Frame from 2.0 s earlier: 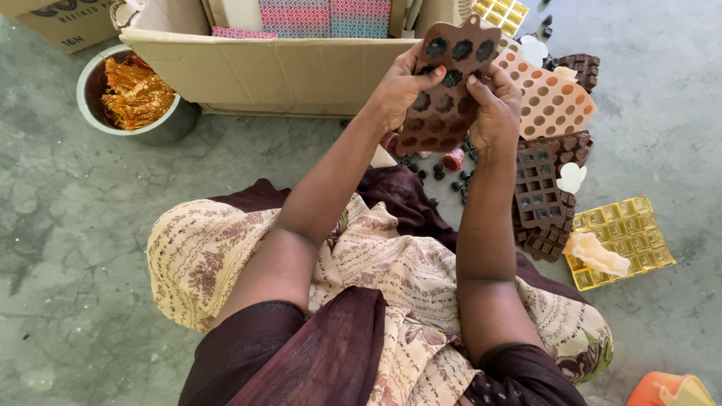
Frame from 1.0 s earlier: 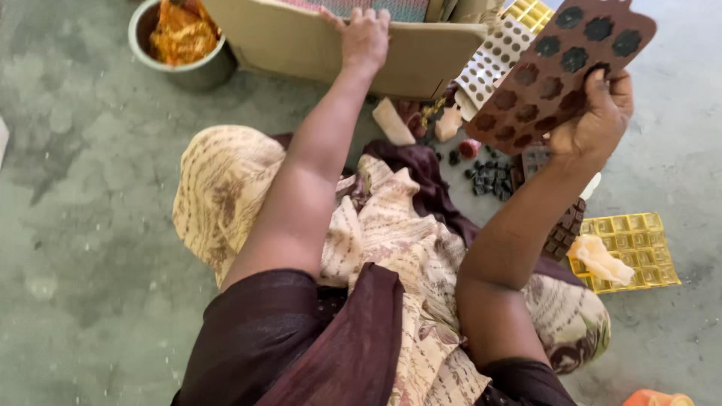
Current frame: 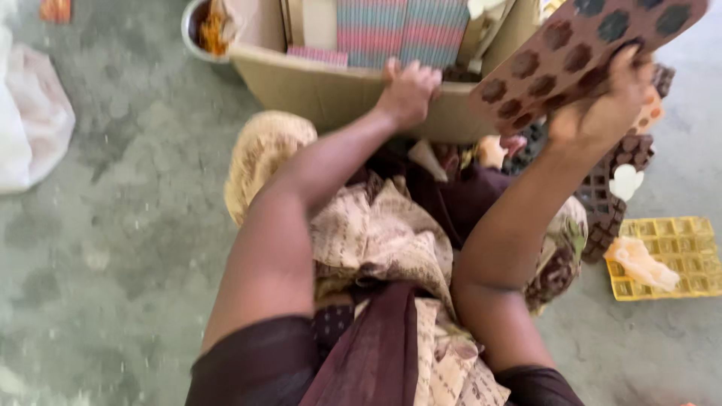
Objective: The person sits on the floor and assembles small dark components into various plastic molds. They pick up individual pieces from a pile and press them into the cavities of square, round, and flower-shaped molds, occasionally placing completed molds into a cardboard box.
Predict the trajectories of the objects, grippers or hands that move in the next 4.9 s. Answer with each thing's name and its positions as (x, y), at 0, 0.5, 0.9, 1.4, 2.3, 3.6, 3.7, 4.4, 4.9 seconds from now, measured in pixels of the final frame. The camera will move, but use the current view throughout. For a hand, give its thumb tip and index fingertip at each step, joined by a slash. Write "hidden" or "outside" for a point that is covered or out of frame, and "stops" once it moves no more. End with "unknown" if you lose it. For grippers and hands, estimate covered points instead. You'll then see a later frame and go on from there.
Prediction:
brown flower-shaped silicone mold: (581, 54) (505, 83) (481, 93) (447, 79) (422, 90) (396, 48) (386, 44) stops
small peach figurine mold: (491, 151) (491, 151) (491, 151) (491, 151) (491, 151) (491, 151) (491, 151) (532, 158) (531, 158)
left hand: (424, 89)/(434, 95) (448, 79)/(454, 80) (470, 75)/(474, 60) (439, 59)/(441, 45) (408, 65)/(408, 45) (382, 32)/(378, 13) (372, 29)/(368, 10) stops
right hand: (624, 54)/(632, 35) (536, 72)/(550, 65) (505, 68)/(506, 58) (606, 75)/(605, 69) (529, 126)/(529, 125) (492, 161)/(485, 159) (478, 169)/(475, 165) (463, 191)/(460, 182) (420, 200)/(416, 192)

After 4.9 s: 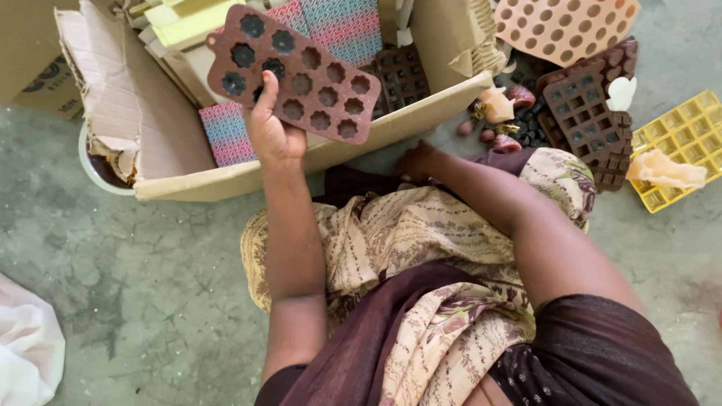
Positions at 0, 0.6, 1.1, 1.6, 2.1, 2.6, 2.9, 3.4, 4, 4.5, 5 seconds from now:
brown flower-shaped silicone mold: (294, 79) (291, 78) (275, 80) (275, 75) (285, 80) (262, 86) (263, 86) (265, 81) (261, 76) (224, 98) (234, 105)
brown square-cavity mold: (584, 115) (584, 115) (584, 115) (584, 115) (584, 115) (600, 121) (582, 108) (600, 115) (624, 132) (638, 138) (638, 138)
dark brown chocolate mold: (609, 165) (609, 165) (609, 165) (609, 165) (609, 165) (609, 165) (609, 165) (619, 148) (642, 161) (655, 171) (655, 171)
left hand: (269, 77)/(256, 57) (267, 75)/(251, 53) (252, 75)/(239, 56) (253, 70)/(240, 49) (263, 75)/(249, 56) (241, 83)/(226, 64) (242, 84)/(230, 65) (242, 77)/(233, 60) (240, 69)/(231, 49) (200, 88)/(199, 69) (209, 94)/(206, 74)
right hand: (410, 182)/(402, 176) (481, 101)/(482, 76) (485, 44)/(494, 20) (442, 85)/(446, 65) (531, 97)/(547, 81) (551, 109)/(547, 87) (513, 113)/(509, 84) (545, 102)/(538, 83) (549, 152)/(554, 131) (531, 146)/(536, 142) (536, 155)/(545, 150)

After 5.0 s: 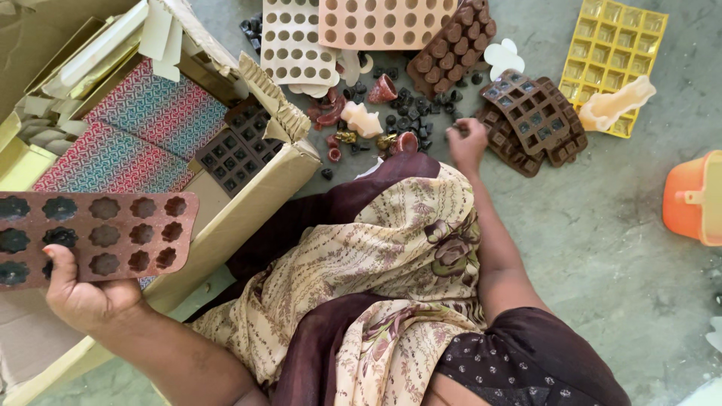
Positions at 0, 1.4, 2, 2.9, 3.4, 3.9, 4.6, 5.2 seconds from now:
brown flower-shaped silicone mold: (90, 237) (93, 225) (107, 205) (100, 190) (91, 190) (89, 189) (86, 196) (74, 198)
small dark flower-shaped pieces: (460, 130) (463, 125) (153, 45) (42, 168) (113, 218) (81, 190) (107, 217) (106, 216)
left hand: (50, 246)/(43, 221) (56, 233)/(44, 211) (71, 220)/(53, 200) (71, 205)/(67, 175) (66, 205)/(69, 177) (62, 207)/(69, 176) (59, 211)/(62, 186) (53, 211)/(66, 199)
right hand: (450, 130)/(457, 123) (476, 98)/(464, 106) (163, 69)/(152, 31) (55, 169)/(34, 155) (118, 212)/(93, 213) (83, 185)/(61, 183) (106, 212)/(85, 206) (104, 216)/(86, 209)

